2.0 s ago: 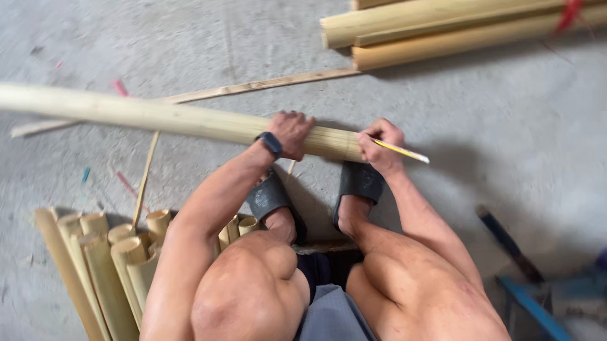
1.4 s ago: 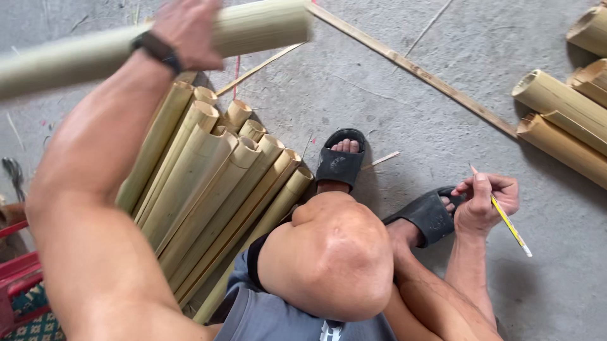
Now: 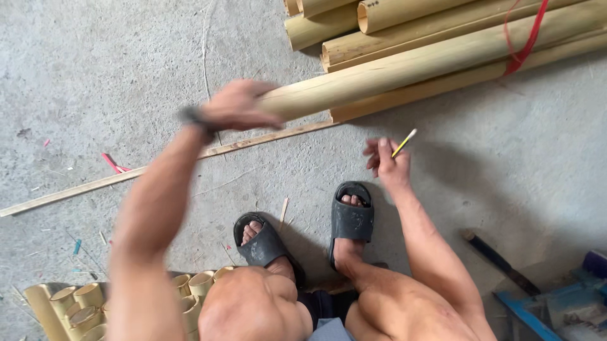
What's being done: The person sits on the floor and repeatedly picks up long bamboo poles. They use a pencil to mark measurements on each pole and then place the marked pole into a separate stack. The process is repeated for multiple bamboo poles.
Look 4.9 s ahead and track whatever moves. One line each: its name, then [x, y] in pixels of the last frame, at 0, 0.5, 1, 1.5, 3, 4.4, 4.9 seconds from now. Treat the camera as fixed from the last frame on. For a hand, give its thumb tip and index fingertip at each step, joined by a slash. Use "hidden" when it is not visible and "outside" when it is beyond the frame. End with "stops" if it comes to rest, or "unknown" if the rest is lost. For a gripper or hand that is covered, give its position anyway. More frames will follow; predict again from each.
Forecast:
pale bamboo pole with a rough knot: [427, 62] [258, 162] [292, 168] [302, 167] [302, 169] [169, 199] [165, 203]
long thin bamboo measuring strip: [194, 156] [194, 156] [194, 156] [232, 158] [301, 158] [170, 191] [165, 196]
yellow pencil with white eraser: [402, 145] [370, 136] [322, 140] [341, 138] [341, 170] [373, 162] [345, 172]
left hand: [276, 127]/[276, 98] outside/[6, 243] [102, 196]/[97, 199] [103, 192]/[95, 192] [107, 177]/[100, 180] [174, 208]/[175, 184] [175, 208]/[177, 185]
right hand: [382, 139]/[368, 144] [332, 139]/[328, 147] [320, 147]/[322, 145] [358, 147]/[351, 129] [349, 178]/[341, 148] [353, 156]/[339, 168] [315, 180]/[321, 180]

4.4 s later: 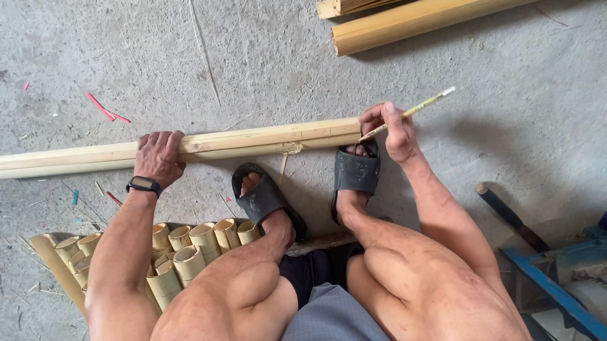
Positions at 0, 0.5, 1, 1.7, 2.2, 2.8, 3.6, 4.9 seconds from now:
long thin bamboo measuring strip: [175, 144] [171, 150] [171, 148] [174, 126] stops
yellow pencil with white eraser: [408, 114] [372, 125] [369, 123] [378, 134] [379, 138] [374, 132] [374, 131] [376, 140]
left hand: [182, 162]/[181, 137] [184, 163]/[184, 138] [187, 163]/[184, 137] [186, 129]/[176, 113] [296, 163]/[299, 134] [293, 160]/[298, 132] [296, 158]/[296, 132] [294, 160]/[294, 129]
right hand: [385, 105]/[365, 121] [337, 134]/[344, 134] [338, 131]/[346, 133] [339, 138]/[346, 138] [341, 143]/[350, 144] [340, 137]/[348, 138] [342, 143]/[352, 144] [340, 142]/[348, 144]

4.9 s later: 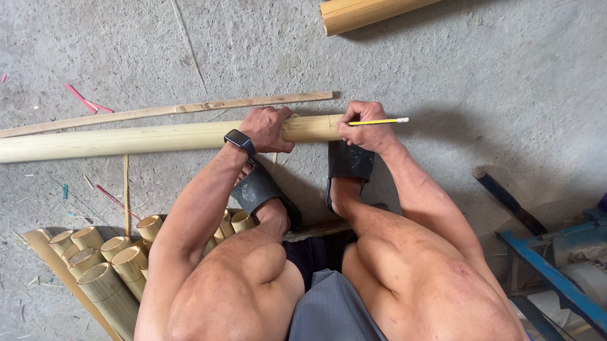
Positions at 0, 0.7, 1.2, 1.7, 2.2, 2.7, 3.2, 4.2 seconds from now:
pale bamboo pole with a rough knot: [169, 138] [170, 134] [169, 131] [167, 129] [143, 130] [16, 315] [138, 333] hidden
long thin bamboo measuring strip: [166, 110] [166, 110] [166, 110] [166, 110] [166, 110] [166, 110] [159, 110] [181, 134]
yellow pencil with white eraser: [376, 122] [376, 117] [375, 116] [375, 118] [379, 124] [344, 137] [341, 140] [363, 141]
left hand: [290, 145]/[289, 112] [292, 143]/[291, 111] [293, 141]/[291, 112] [295, 141]/[293, 109] [281, 139]/[278, 105] [79, 225]/[31, 215] [153, 317]/[121, 319] outside
right hand: [338, 126]/[346, 127] [341, 123]/[349, 125] [341, 124]/[349, 125] [340, 126]/[347, 126] [336, 112]/[342, 116] [304, 130]/[311, 132] [300, 135]/[306, 135] [375, 143]/[373, 141]

